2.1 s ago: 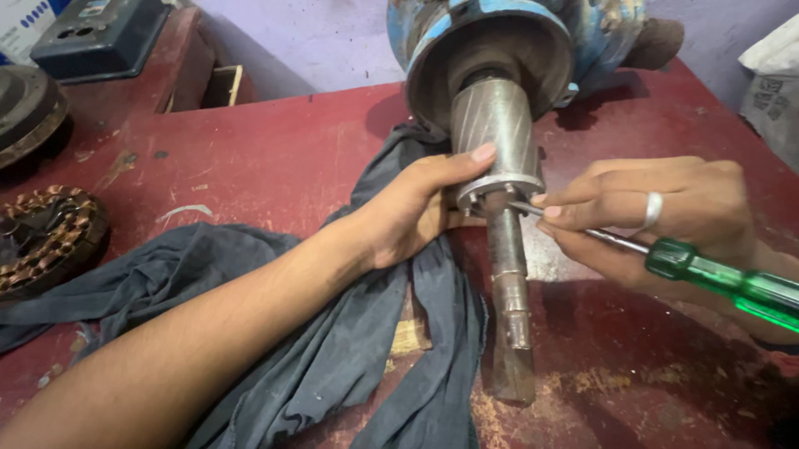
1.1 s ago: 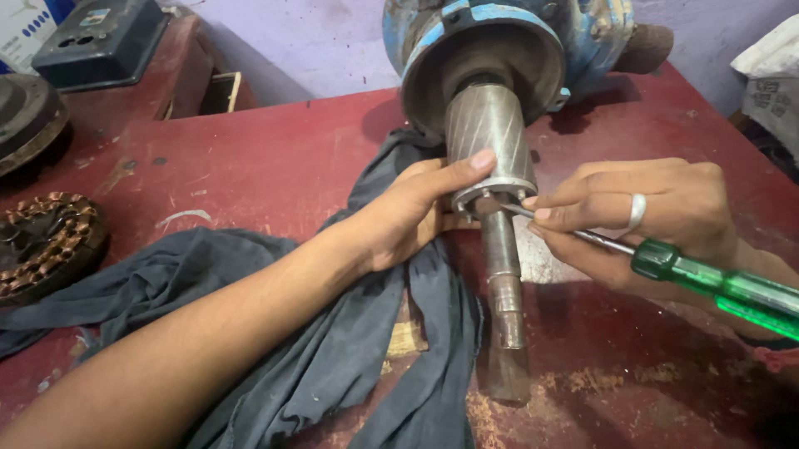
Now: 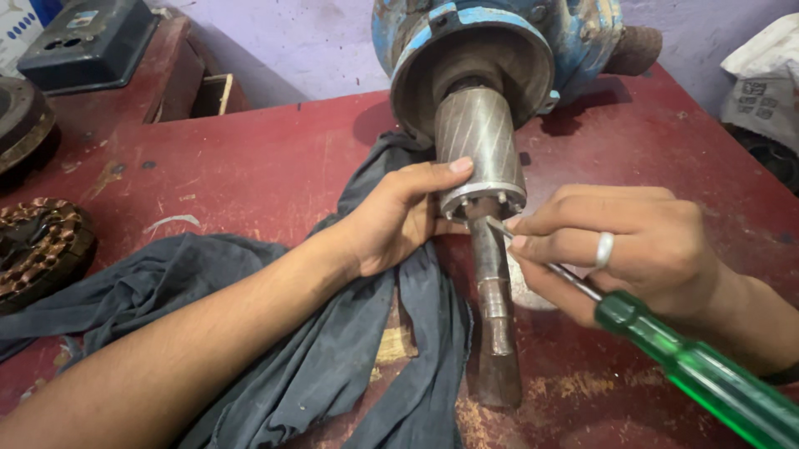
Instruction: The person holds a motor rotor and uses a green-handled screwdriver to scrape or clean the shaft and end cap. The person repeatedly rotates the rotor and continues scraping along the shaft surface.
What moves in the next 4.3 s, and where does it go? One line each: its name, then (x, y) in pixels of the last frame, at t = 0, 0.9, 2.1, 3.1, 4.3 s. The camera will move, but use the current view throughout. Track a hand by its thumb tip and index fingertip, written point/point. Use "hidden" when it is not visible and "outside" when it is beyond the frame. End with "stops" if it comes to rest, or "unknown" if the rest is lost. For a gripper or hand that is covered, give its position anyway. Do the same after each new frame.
green-handled screwdriver: (624, 316) (592, 306) (608, 312) (606, 301) (607, 268)
right hand: (516, 255)/(522, 245) (504, 250)/(520, 239) (512, 246)/(523, 242) (510, 242)/(519, 233) (504, 243)/(510, 230)

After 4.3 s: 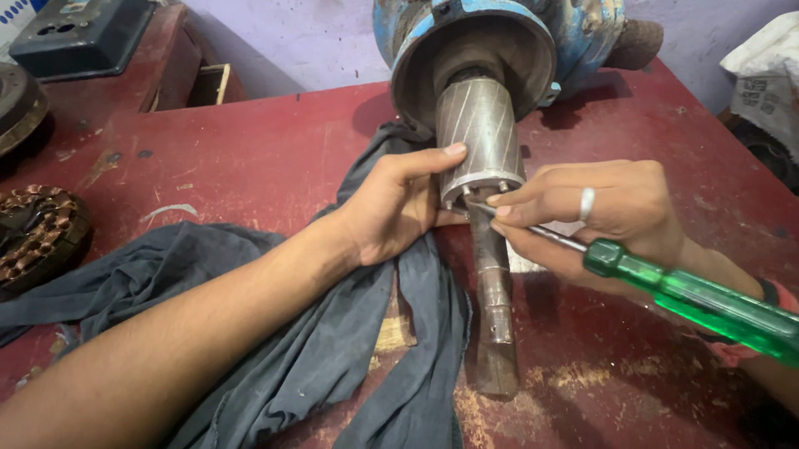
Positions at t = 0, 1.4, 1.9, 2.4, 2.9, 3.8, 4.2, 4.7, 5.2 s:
green-handled screwdriver: (609, 259) (609, 258) (611, 254) (610, 251) (626, 256) (608, 257) (604, 257) (637, 250) (713, 210)
left hand: (457, 145)/(497, 164) (469, 148)/(504, 164) (465, 145)/(501, 164) (460, 149)/(497, 162) (469, 149)/(486, 169) (469, 149)/(498, 168) (468, 146)/(500, 170) (475, 146)/(498, 171) (473, 154)/(499, 165)
right hand: (507, 234)/(513, 221) (513, 231)/(518, 218) (510, 230)/(515, 220) (508, 229)/(515, 224) (520, 227)/(523, 221) (513, 234)/(515, 223) (514, 230)/(517, 220) (523, 219)/(532, 212) (585, 187)/(595, 195)

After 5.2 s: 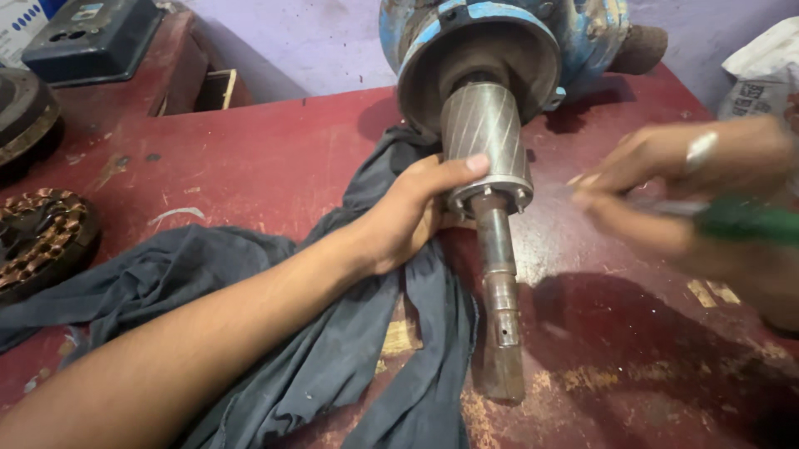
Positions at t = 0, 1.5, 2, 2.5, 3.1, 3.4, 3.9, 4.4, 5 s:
green-handled screwdriver: (724, 220) (606, 192) (606, 203) (658, 256) stops
steel motor rotor with shaft: (486, 156) (500, 142) (500, 142) (500, 142) (500, 142) (500, 142) (500, 142) (515, 147) (499, 157)
dark grey cloth: (315, 334) (283, 267) (283, 264) (284, 273) (294, 273) (289, 277) (287, 256) (363, 373) (363, 373)
strip of sandpaper: (503, 372) (503, 372) (503, 372) (503, 372) (503, 372) (503, 372) (534, 370) (612, 218) (558, 275)
left hand: (479, 160)/(505, 170) (523, 232)/(518, 188) (484, 221)/(477, 200) (498, 269)/(491, 209) (487, 266)/(499, 208) (476, 268)/(458, 256) (430, 194)/(451, 174) (488, 292)/(540, 233) (494, 282)/(524, 248)
right hand: (593, 194)/(603, 202) (589, 208)/(622, 210) (591, 213)/(639, 214) (529, 236)/(527, 205) (525, 248)/(514, 203) (543, 261)/(559, 250) (530, 343)/(550, 285) (592, 232)/(605, 212) (540, 291)/(548, 261)

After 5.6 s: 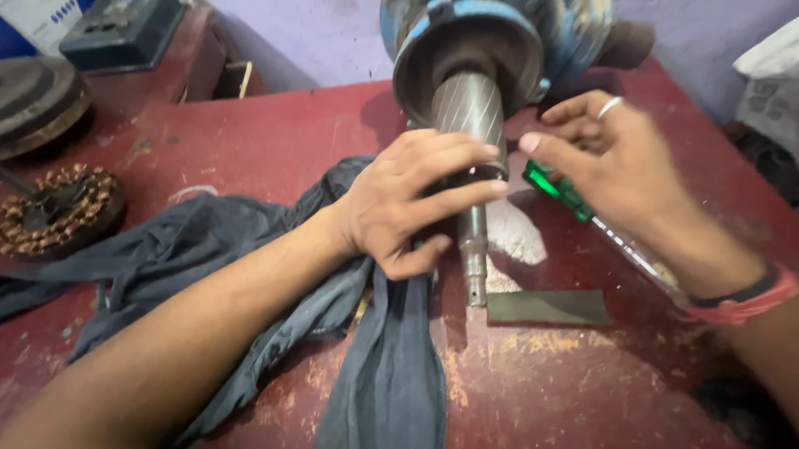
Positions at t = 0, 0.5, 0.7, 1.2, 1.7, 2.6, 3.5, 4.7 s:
green-handled screwdriver: (579, 210) (579, 210) (579, 210) (579, 210) (579, 210) (579, 210) (539, 135) (539, 123)
steel motor rotor with shaft: (471, 125) (463, 123) (462, 125) (455, 108) (466, 105) (469, 118) (461, 116) (462, 119)
left hand: (448, 243)/(496, 175) (470, 161)/(463, 77) (470, 163)/(463, 79) (465, 135)/(461, 59) (463, 114)/(453, 45) (474, 129)/(461, 66) (469, 127)/(456, 63) (466, 128)/(457, 74)
right hand: (530, 141)/(543, 121) (463, 124)/(487, 77) (463, 124)/(489, 73) (460, 99)/(484, 51) (474, 105)/(491, 68) (585, 262)/(630, 243) (519, 186)/(517, 168) (487, 202)/(478, 195)

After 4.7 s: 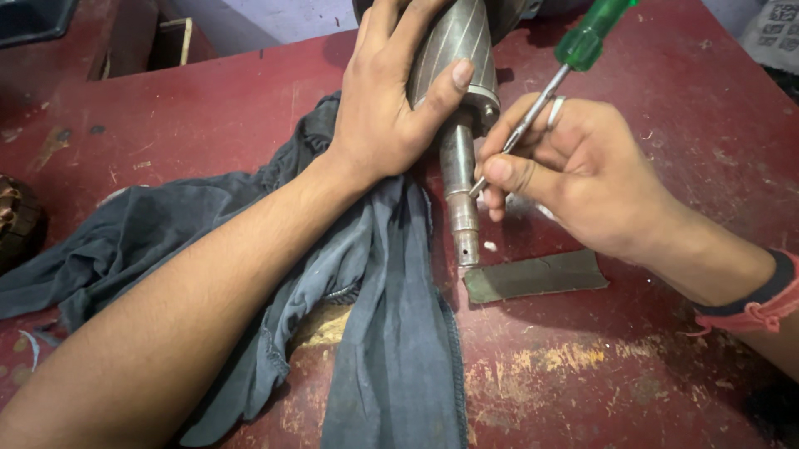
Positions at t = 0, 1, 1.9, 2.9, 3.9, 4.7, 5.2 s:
left hand: (462, 77)/(446, 4) (470, 68)/outside (466, 30)/(405, 52) (454, 45)/(476, 72) (453, 35)/(474, 69) (446, 37)/(478, 66) (465, 42)/(481, 80)
right hand: (494, 172)/(482, 164) (487, 170)/(481, 161) (490, 168)/(484, 163) (483, 173)/(471, 175) (486, 187)/(485, 191) (483, 183)/(483, 189) (484, 180)/(484, 187)

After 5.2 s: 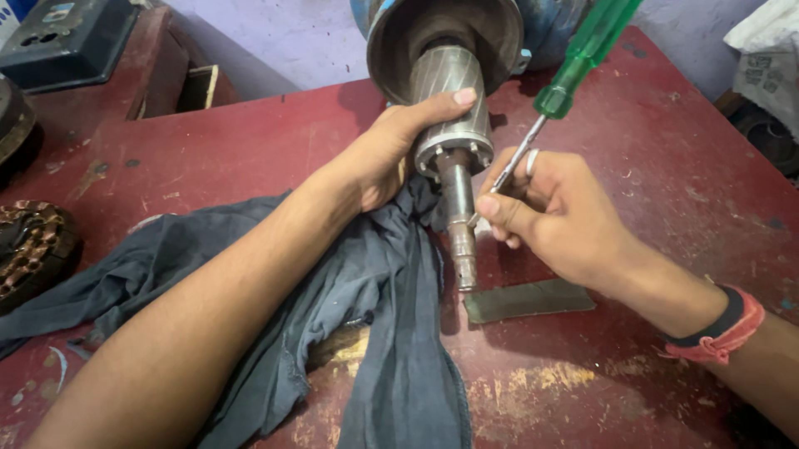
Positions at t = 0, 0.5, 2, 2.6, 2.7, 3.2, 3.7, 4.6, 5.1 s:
green-handled screwdriver: (553, 101) (554, 103) (554, 109) (598, 138) (600, 171) (589, 159) (602, 175) (613, 202) (605, 187)
left hand: (463, 95)/(477, 124) (455, 96)/(474, 116) (453, 98)/(473, 116) (440, 97)/(470, 107) (441, 99)/(470, 109) (465, 97)/(478, 117) (445, 96)/(470, 112) (465, 97)/(477, 124) (438, 94)/(467, 114)

